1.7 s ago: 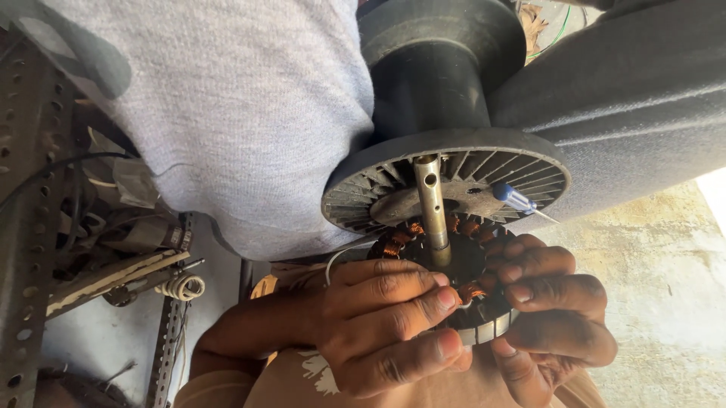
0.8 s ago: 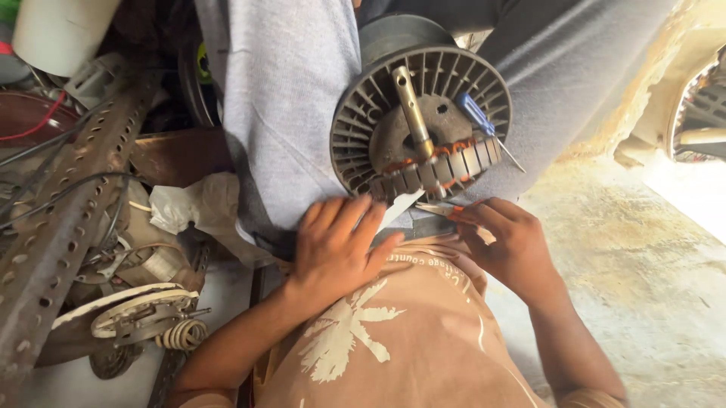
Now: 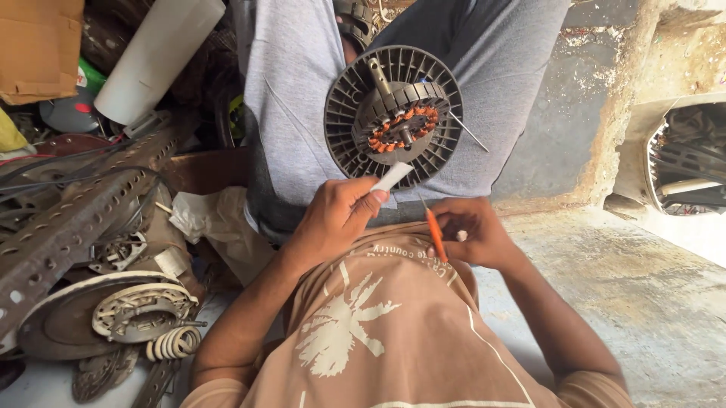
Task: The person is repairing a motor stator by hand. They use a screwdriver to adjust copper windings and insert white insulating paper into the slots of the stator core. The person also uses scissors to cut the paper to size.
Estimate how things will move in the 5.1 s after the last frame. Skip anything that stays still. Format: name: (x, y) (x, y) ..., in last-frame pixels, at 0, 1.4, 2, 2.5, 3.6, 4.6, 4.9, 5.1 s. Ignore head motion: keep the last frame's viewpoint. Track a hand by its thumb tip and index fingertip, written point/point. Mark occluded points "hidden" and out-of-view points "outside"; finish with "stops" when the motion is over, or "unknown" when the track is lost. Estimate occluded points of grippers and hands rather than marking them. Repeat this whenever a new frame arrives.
orange-handled scissors: (431, 220) (409, 219) (410, 220) (410, 215) (442, 160) stops
long white insulating paper strip: (388, 181) (387, 186) (386, 188) (380, 183) (317, 219) stops
small white insulating paper piece: hidden hidden hidden hidden (414, 191) (420, 211) stops
left hand: (384, 189)/(376, 191) (387, 183)/(371, 197) (386, 186)/(366, 202) (385, 180)/(373, 195) (412, 193)/(413, 191) (420, 210)/(416, 215) (420, 216)/(418, 215) (420, 219)/(414, 217)
right hand: (431, 250)/(426, 221) (405, 244)/(396, 217) (406, 247)/(397, 218) (406, 231)/(400, 215) (420, 194)/(421, 186) (429, 209)/(422, 204) (429, 212)/(422, 211) (425, 213)/(420, 213)

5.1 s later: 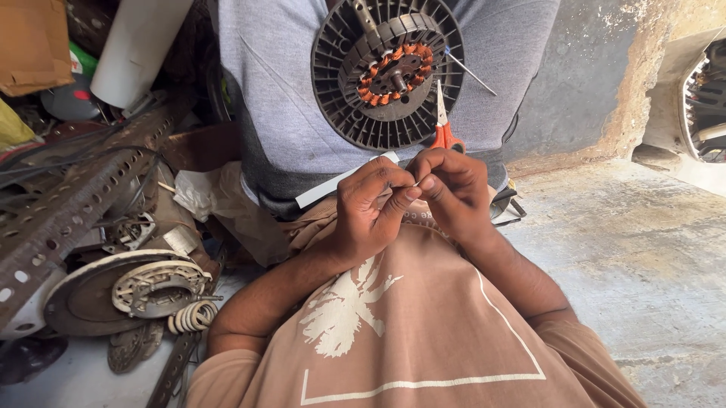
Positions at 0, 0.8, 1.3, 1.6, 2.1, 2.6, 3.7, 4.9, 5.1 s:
small white insulating paper piece: (416, 185) (412, 183) (413, 185) (419, 185) (409, 177) (416, 136) hidden hidden hidden
left hand: (417, 188)/(411, 187) (413, 186)/(403, 180) (411, 183)/(405, 184) (416, 185)/(407, 182) (404, 173)/(402, 171) (404, 131)/(398, 117) (395, 101)/(401, 99) (396, 108)/(397, 96) (385, 84)/(376, 32)
right hand: (423, 181)/(419, 182) (419, 183)/(419, 177) (423, 186)/(422, 179) (424, 184)/(423, 180) (414, 189)/(418, 173) (419, 141)/(423, 141) (419, 82)/(419, 70) (415, 88)/(403, 70) (401, 93)/(403, 73)

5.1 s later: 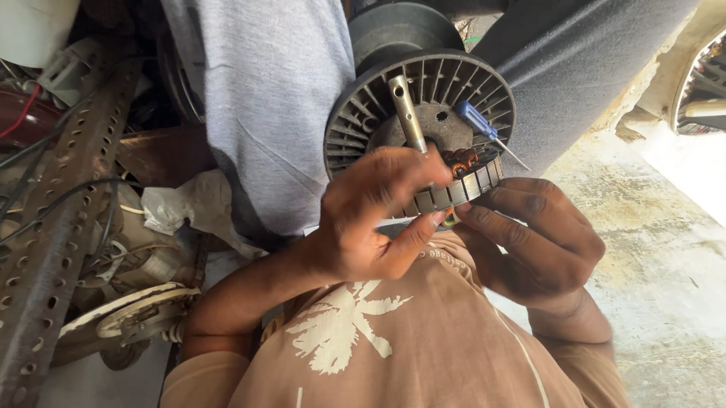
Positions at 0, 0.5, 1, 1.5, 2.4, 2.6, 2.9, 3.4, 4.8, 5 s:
motor stator with copper windings and shaft: (437, 187) (434, 166) (429, 149) (425, 160) (418, 155) (417, 150) (422, 159) (428, 222) (453, 264) (453, 264)
orange-handled scissors: (449, 220) (449, 220) (449, 220) (449, 220) (449, 220) (449, 220) (449, 220) (449, 220) (438, 284) (434, 284)
long white insulating paper strip: (319, 232) (319, 232) (319, 232) (319, 232) (319, 232) (319, 232) (319, 232) (319, 232) (407, 249) (403, 253)
left hand: (437, 211)/(443, 164) (424, 202)/(427, 125) (448, 203)/(418, 140) (428, 209)/(424, 170) (439, 198)/(414, 134) (441, 197)/(415, 139) (431, 213)/(392, 139) (415, 238)/(365, 177) (420, 287)/(417, 268) (420, 290)/(418, 271)
right hand: (453, 210)/(465, 203) (450, 203)/(456, 199) (452, 203)/(464, 196) (456, 223)/(477, 206) (466, 208)/(505, 174) (466, 202)/(468, 164) (464, 186)/(447, 146) (502, 233)/(532, 208) (439, 291)/(426, 260) (434, 288)/(423, 260)

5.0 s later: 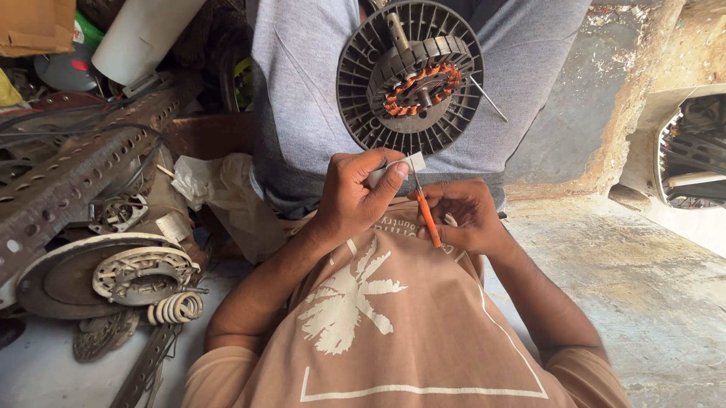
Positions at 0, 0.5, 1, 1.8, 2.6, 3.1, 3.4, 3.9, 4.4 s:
orange-handled scissors: (423, 204) (420, 206) (421, 206) (454, 159) (458, 145) stops
long white insulating paper strip: (395, 169) (393, 171) (393, 171) (383, 157) (413, 144) stops
small white insulating paper piece: hidden hidden hidden hidden hidden (416, 194) (421, 201) (424, 205) (432, 219)
left hand: (406, 166)/(405, 167) (406, 165)/(407, 174) (406, 164)/(407, 173) (394, 159)/(381, 159) (351, 136)/(358, 131) (412, 199)/(407, 195) (416, 197)/(415, 196) (421, 206)/(420, 200) (429, 217)/(428, 209)
right hand: (427, 230)/(415, 198) (423, 230)/(409, 196) (422, 229)/(410, 201) (450, 182)/(461, 162) (434, 168)/(430, 162) (419, 196)/(421, 192) (435, 192)/(428, 193) (439, 202)/(429, 202) (441, 213)/(433, 210)

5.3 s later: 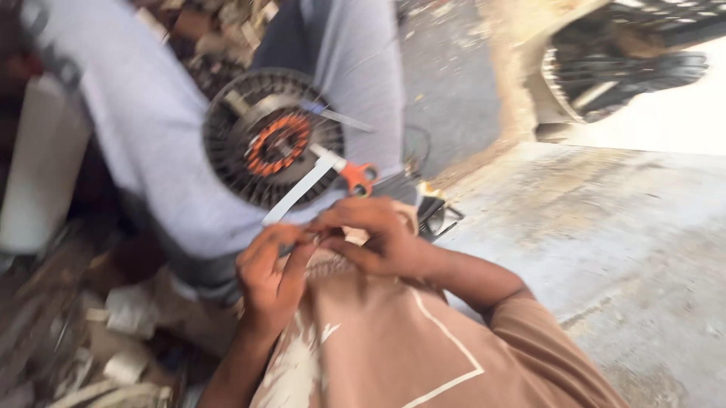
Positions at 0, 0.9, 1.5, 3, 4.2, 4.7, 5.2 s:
motor stator with copper windings and shaft: (272, 136) (272, 136) (272, 136) (264, 128) (270, 135) (269, 134) (284, 149)
left hand: (312, 241)/(304, 237) (335, 224)/(333, 224) (326, 216)/(324, 217) (283, 153)/(276, 138) (279, 154)/(273, 129) (282, 154)/(275, 136) (282, 166)/(285, 143)
right hand: (329, 243)/(320, 233) (347, 224)/(346, 218) (345, 221)/(341, 211) (298, 136)/(294, 136) (301, 144)/(289, 139) (290, 141)/(296, 132) (301, 149)/(317, 140)

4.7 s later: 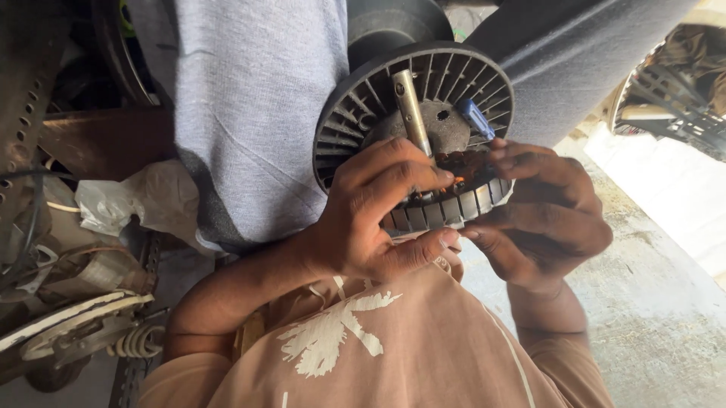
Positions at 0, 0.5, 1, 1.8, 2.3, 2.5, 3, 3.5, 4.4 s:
motor stator with copper windings and shaft: (445, 195) (429, 185) (434, 186) (432, 181) (432, 188) (432, 188) (430, 185) (466, 247) (495, 297)
left hand: (450, 240)/(441, 184) (433, 239)/(441, 187) (440, 223)/(443, 193) (442, 207)/(444, 188) (434, 230)/(432, 195) (434, 233)/(435, 196) (438, 224)/(444, 177) (443, 244)/(437, 201) (445, 254)/(442, 239)
right hand: (474, 230)/(486, 218) (465, 219)/(489, 213) (464, 234)/(512, 210) (463, 228)/(501, 218) (458, 232)/(497, 220) (455, 230)/(501, 215) (431, 206)/(455, 216) (500, 228)/(520, 229) (470, 228)/(483, 205)

